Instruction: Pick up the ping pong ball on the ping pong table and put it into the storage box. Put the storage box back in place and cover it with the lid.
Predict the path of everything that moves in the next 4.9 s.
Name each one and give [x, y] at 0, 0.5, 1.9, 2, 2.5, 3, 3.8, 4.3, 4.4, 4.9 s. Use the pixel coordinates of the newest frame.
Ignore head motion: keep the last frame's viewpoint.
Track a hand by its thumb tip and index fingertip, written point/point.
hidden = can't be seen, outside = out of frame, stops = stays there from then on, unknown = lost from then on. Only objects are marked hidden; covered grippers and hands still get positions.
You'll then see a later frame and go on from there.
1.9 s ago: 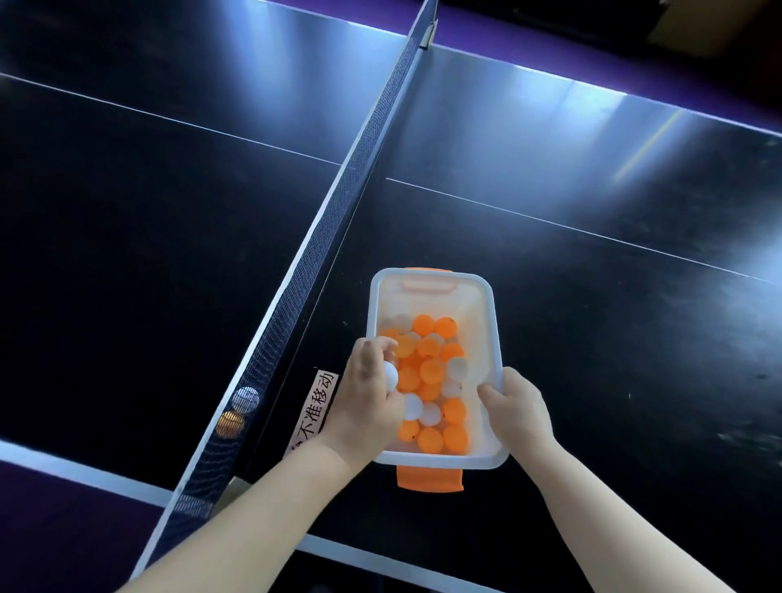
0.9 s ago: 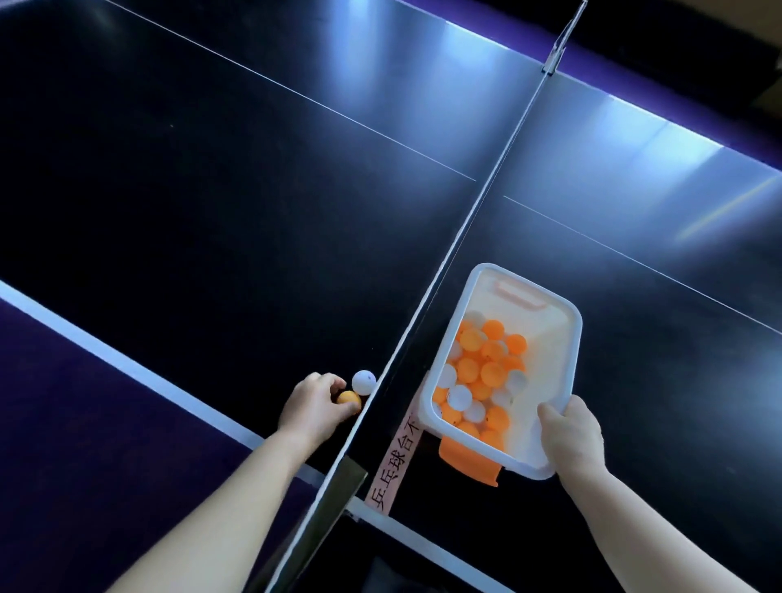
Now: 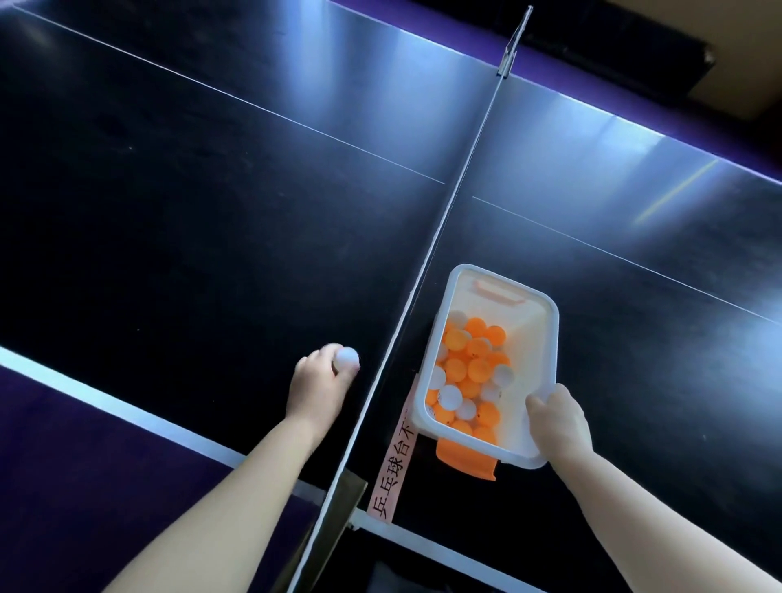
translucent storage box with orange latches: [487, 366] [498, 373] outside outside outside outside outside outside outside outside
orange ping pong ball: [379, 380] [460, 361] hidden hidden hidden hidden hidden hidden hidden hidden
white ping pong ball: [346, 359] [464, 386] hidden hidden hidden hidden hidden hidden hidden hidden
left hand: [352, 359]/[348, 353] [455, 374]/[477, 331] outside outside outside unknown
right hand: [536, 399]/[538, 405] [538, 404]/[538, 409] outside outside outside outside outside outside outside outside

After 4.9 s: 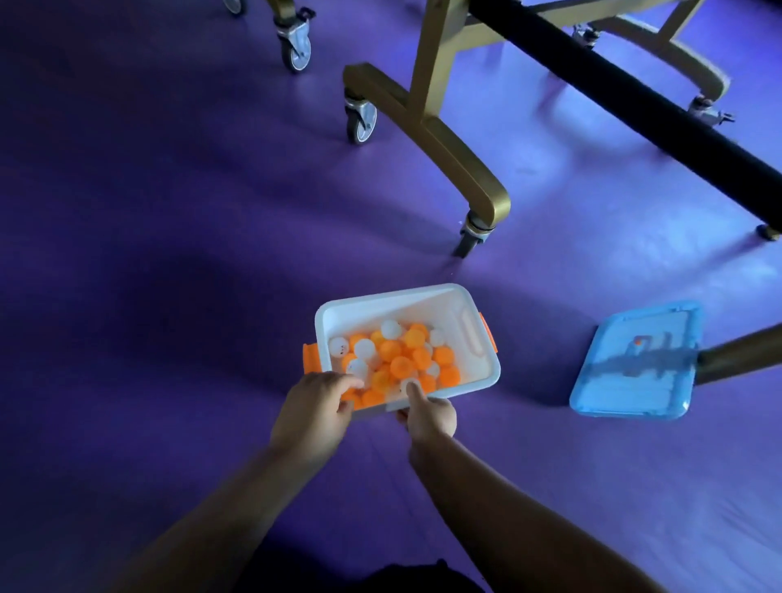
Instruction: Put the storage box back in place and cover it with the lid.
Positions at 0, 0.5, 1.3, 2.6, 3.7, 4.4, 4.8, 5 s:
translucent storage box with orange latches: [406, 346] [406, 355] [418, 364] [406, 384] [401, 376] [399, 378] [416, 375] [444, 371]
blue lid with orange handle: [639, 359] [639, 359] [583, 330] [404, 356] [401, 361] [399, 359] [416, 349] [445, 341]
left hand: [344, 399]/[361, 380] [328, 447]/[349, 432] [371, 396]/[379, 376] [322, 453]/[326, 432] [325, 370]/[315, 365] [325, 363]/[307, 336] [358, 377]/[338, 374] [408, 384]/[382, 382]
right hand: [412, 384]/[397, 407] [599, 411]/[606, 428] [599, 396]/[604, 402] [494, 421]/[486, 393] [468, 353]/[477, 360] [475, 351]/[481, 359] [471, 382]/[486, 399] [451, 384]/[458, 406]

